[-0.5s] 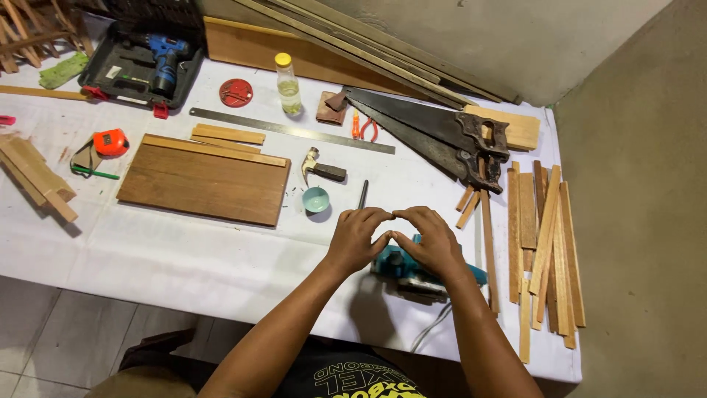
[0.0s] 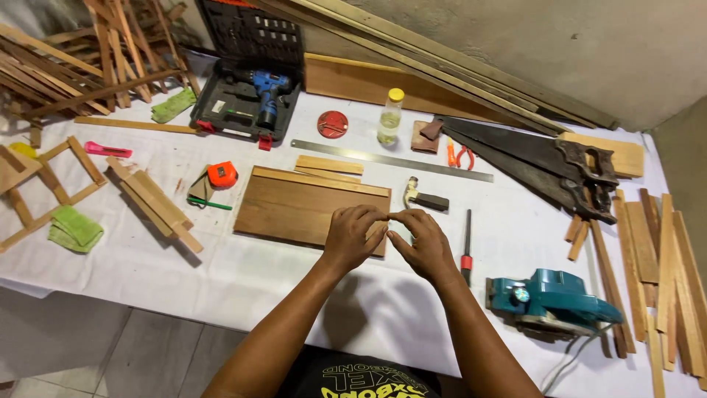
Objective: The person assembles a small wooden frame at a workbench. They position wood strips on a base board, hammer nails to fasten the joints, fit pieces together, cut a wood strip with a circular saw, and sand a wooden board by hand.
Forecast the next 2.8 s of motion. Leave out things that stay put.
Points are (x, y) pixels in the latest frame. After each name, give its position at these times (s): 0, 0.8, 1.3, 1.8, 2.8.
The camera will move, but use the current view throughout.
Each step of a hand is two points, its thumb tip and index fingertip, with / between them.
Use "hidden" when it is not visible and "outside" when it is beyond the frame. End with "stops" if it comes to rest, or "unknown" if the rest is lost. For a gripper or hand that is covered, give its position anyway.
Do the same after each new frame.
bunch of light wooden strips: (152, 203) (152, 203) (163, 191) stops
left hand: (385, 227)/(384, 217) (220, 202)/(218, 195) (164, 195)/(150, 187) (151, 188)/(140, 183) (166, 196)/(149, 183)
right hand: (389, 234)/(390, 216) (220, 210)/(223, 193) (177, 221)/(192, 216) (175, 212)/(176, 210) (166, 224)/(176, 205)

